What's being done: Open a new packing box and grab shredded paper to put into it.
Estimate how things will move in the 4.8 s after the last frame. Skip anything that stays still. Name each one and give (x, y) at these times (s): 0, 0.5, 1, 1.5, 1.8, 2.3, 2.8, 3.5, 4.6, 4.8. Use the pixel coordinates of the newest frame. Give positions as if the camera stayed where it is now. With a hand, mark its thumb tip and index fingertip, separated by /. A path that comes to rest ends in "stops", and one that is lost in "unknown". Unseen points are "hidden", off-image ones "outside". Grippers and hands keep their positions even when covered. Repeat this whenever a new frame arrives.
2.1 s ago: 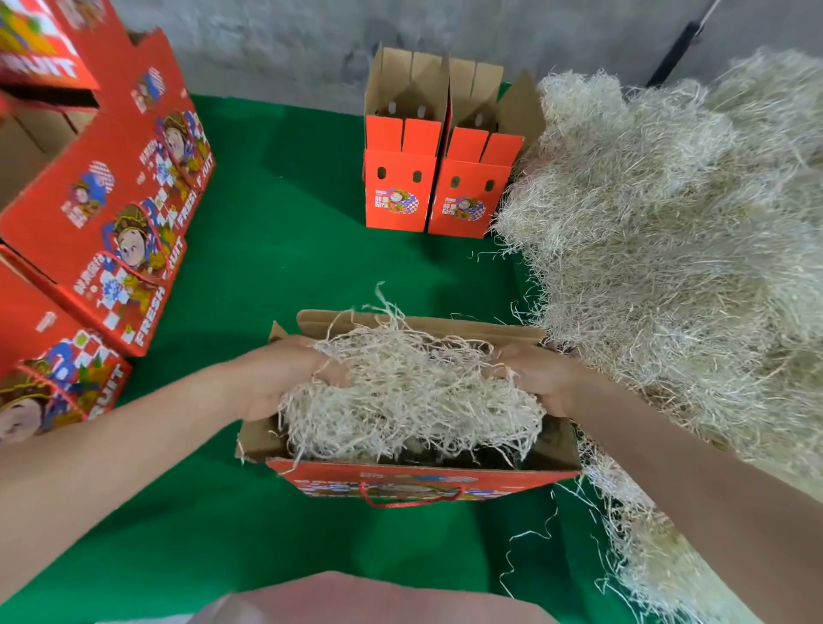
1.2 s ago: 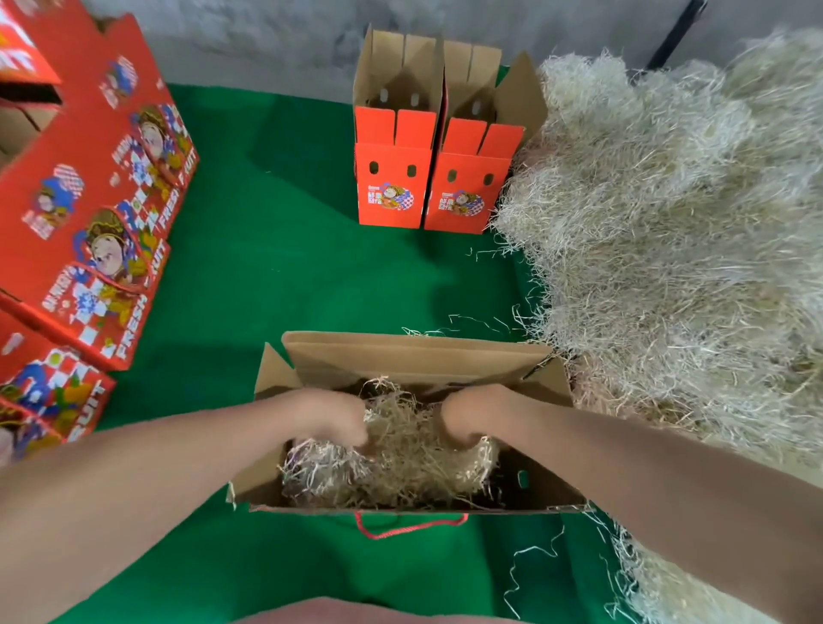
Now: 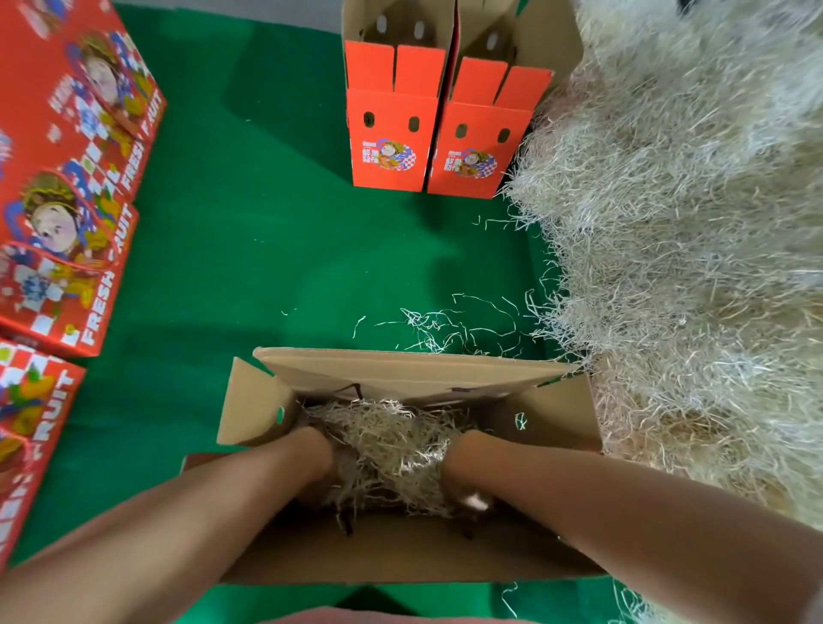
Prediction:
red cardboard fruit box: (405, 470) (405, 470) (405, 470) (405, 470) (405, 470) (405, 470) (405, 470) (415, 478) (261, 273) (225, 227)
bunch of shredded paper: (390, 457) (379, 465) (374, 466) (393, 463) (393, 465) (387, 446) (385, 459) (267, 227) stops
left hand: (313, 494)/(329, 464) (320, 475)/(328, 457) (310, 459)/(315, 443) (319, 472)/(363, 462) (348, 455)/(372, 452) (313, 496)/(320, 506) (314, 433)/(351, 422) (350, 404)/(356, 378) (219, 279)/(225, 229) (187, 226)/(168, 181)
right hand: (481, 496)/(475, 486) (401, 460)/(371, 445) (428, 498)/(392, 488) (467, 471)/(450, 449) (467, 506)/(450, 493) (402, 519)/(347, 497) (445, 474)/(432, 458) (437, 381)/(426, 344) (318, 297)/(330, 294) (283, 272)/(301, 270)

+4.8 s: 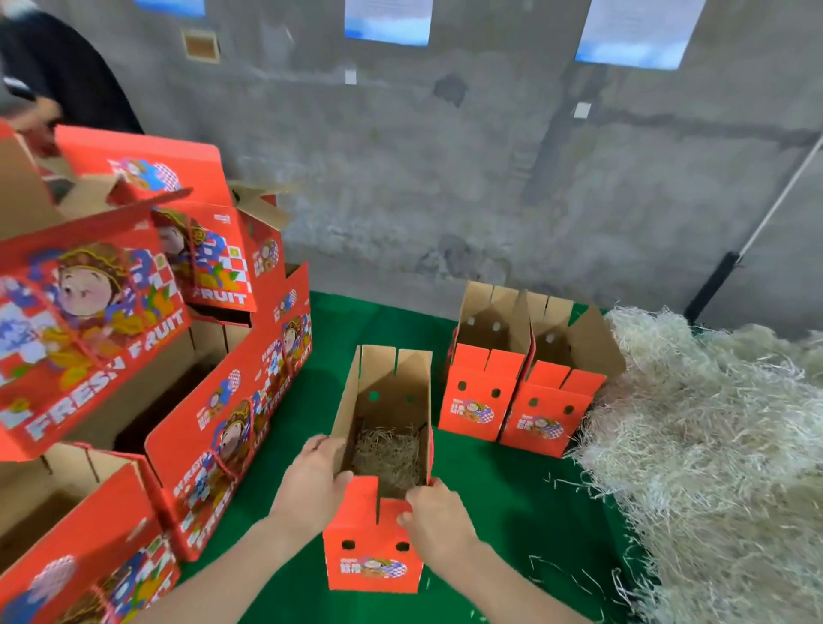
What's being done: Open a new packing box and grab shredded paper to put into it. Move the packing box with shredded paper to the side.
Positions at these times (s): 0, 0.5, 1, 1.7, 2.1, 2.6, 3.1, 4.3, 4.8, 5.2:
red cardboard fruit box: (382, 473) (390, 360) (419, 340) (423, 347) stops
red cardboard fruit box: (206, 234) (206, 234) (206, 234) (196, 228) (203, 236) (345, 190) (526, 615) outside outside outside
left hand: (350, 465)/(344, 430) (364, 371)/(362, 335) (342, 347)/(340, 324) (125, 193)/(118, 182) (132, 196)/(144, 194) (171, 205)/(170, 162) (356, 447)/(373, 442) outside/(431, 576) outside/(656, 606) outside
right hand: (402, 512)/(412, 511) (418, 380)/(416, 382) (442, 356)/(439, 352) (213, 181)/(233, 151) (209, 193)/(221, 199) (435, 198)/(435, 186) outside outside outside outside

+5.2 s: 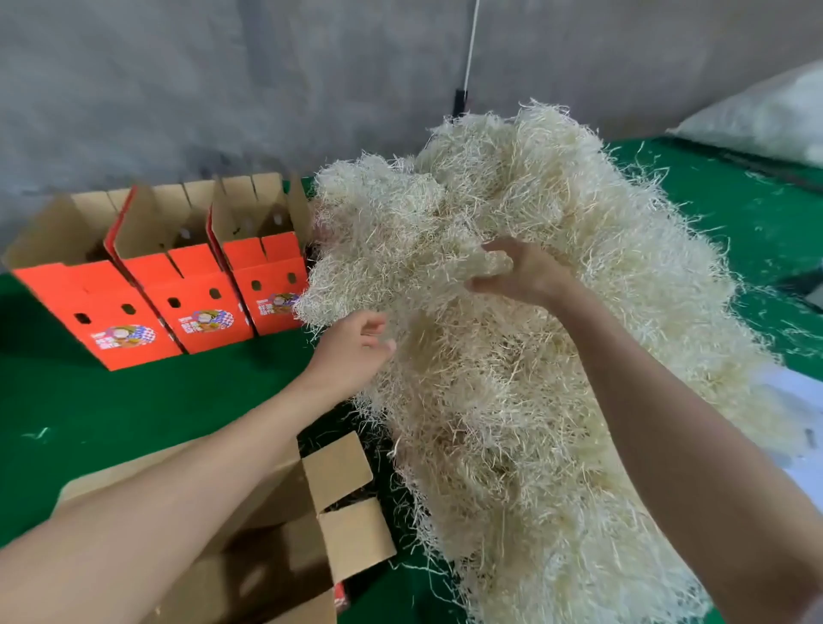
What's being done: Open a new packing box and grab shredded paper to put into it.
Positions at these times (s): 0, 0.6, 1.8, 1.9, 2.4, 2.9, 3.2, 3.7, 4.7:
bunch of shredded paper: (431, 277) (445, 217) (373, 218) (367, 222) (338, 167) (361, 203) (346, 337) (239, 237) (95, 560)
left hand: (395, 339)/(390, 312) (474, 266)/(384, 173) (389, 231)/(379, 238) (379, 220)/(379, 224) (353, 172)/(345, 167) (369, 200)/(377, 204) (350, 334)/(353, 320) (215, 262)/(220, 260) (83, 562)/(91, 538)
right hand: (461, 293)/(479, 234) (469, 201)/(493, 190) (382, 300)/(432, 234) (378, 317)/(436, 250) (510, 312)/(499, 305) (415, 272)/(409, 270) (494, 235)/(481, 234) (329, 232)/(335, 81) (122, 510)/(135, 502)

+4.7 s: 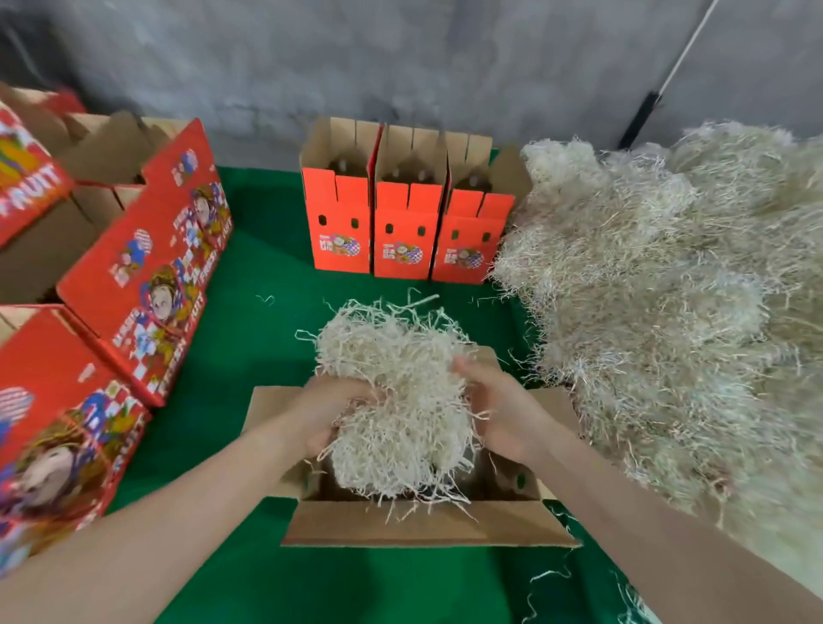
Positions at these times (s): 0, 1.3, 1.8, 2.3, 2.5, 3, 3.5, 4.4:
bunch of shredded paper: (396, 399) (405, 435) (398, 444) (401, 441) (417, 446) (390, 452) (412, 441) (434, 434)
left hand: (385, 396)/(380, 383) (369, 402)/(376, 414) (382, 419)/(392, 413) (379, 394)/(378, 405) (408, 415)/(413, 422) (383, 399)/(384, 406) (360, 402)/(364, 411) (415, 415)/(409, 413)
right hand: (439, 369)/(428, 370) (462, 425)/(454, 414) (461, 421)/(464, 408) (480, 415)/(481, 419) (454, 425)/(443, 423) (515, 424)/(512, 430) (485, 420)/(479, 398) (486, 410)/(484, 397)

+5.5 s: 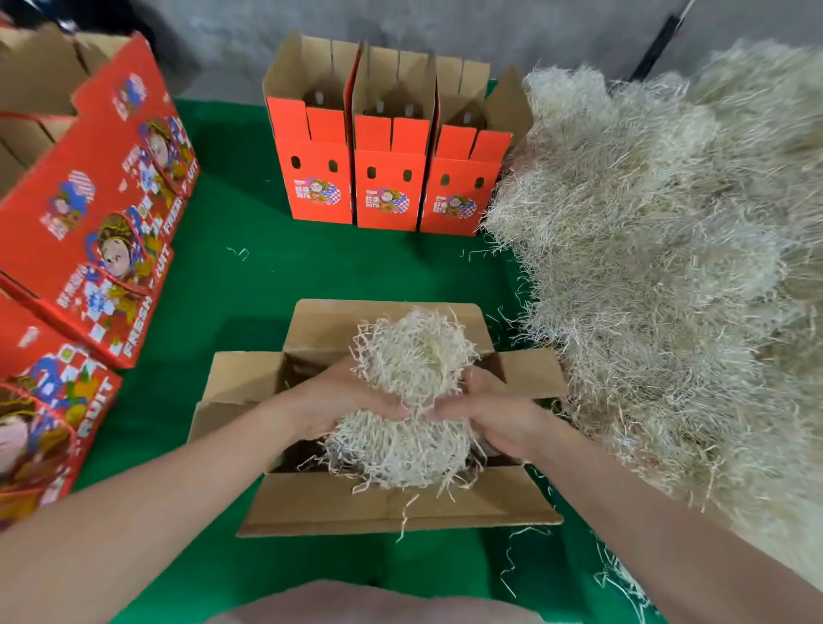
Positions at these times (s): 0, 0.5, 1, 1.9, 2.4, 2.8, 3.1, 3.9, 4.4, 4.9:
bunch of shredded paper: (406, 401) (391, 397) (399, 402) (393, 400) (399, 413) (392, 428) (398, 428) (389, 451) (383, 442) (377, 457)
left hand: (414, 417)/(404, 365) (343, 372)/(328, 360) (417, 441)/(385, 387) (360, 373)/(352, 361) (351, 395)/(324, 367) (390, 428)/(355, 386) (344, 424)/(327, 382) (337, 452)/(336, 456) (326, 459)/(349, 463) (317, 420)/(319, 428)
right hand: (416, 420)/(432, 373) (488, 394)/(483, 369) (402, 417)/(429, 355) (449, 378)/(471, 364) (451, 405)/(469, 377) (408, 419)/(414, 403) (442, 409)/(446, 408) (433, 447)/(419, 449) (412, 441)/(377, 420) (359, 376)/(356, 381)

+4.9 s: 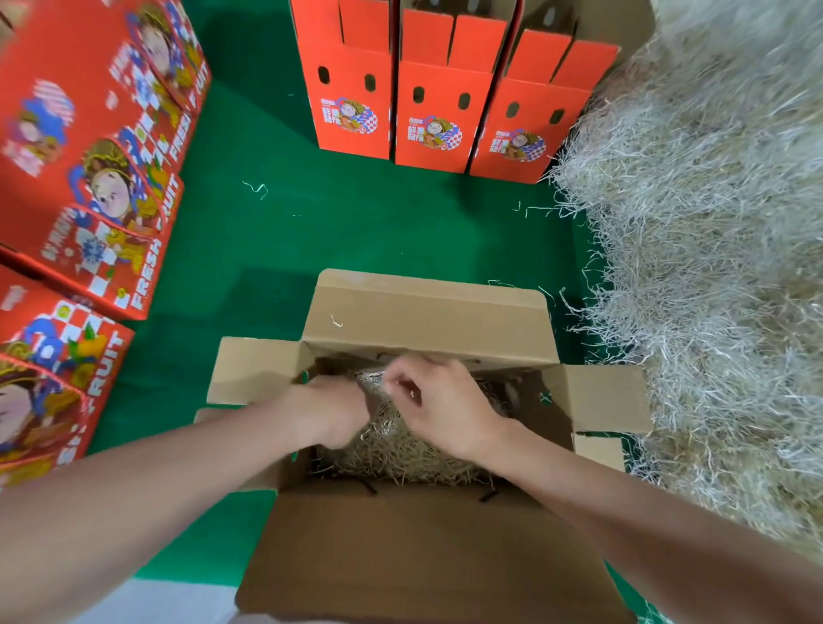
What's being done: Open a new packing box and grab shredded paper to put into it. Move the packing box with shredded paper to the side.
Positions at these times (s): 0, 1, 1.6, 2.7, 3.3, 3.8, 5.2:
red cardboard fruit box: (427, 440) (427, 440) (427, 440) (427, 423) (391, 344) (324, 294) outside
bunch of shredded paper: (401, 437) (410, 424) (417, 430) (354, 303) stops
left hand: (339, 414)/(341, 420) (343, 446)/(353, 427) (336, 431)/(370, 412) (324, 365)/(341, 305) (310, 343)/(288, 316) (312, 352)/(248, 274) outside
right hand: (391, 379)/(387, 383) (473, 473)/(461, 468) (501, 467)/(504, 465) (492, 364)/(506, 300) (459, 324)/(456, 293) (394, 327)/(390, 279) (240, 70)/(226, 45)

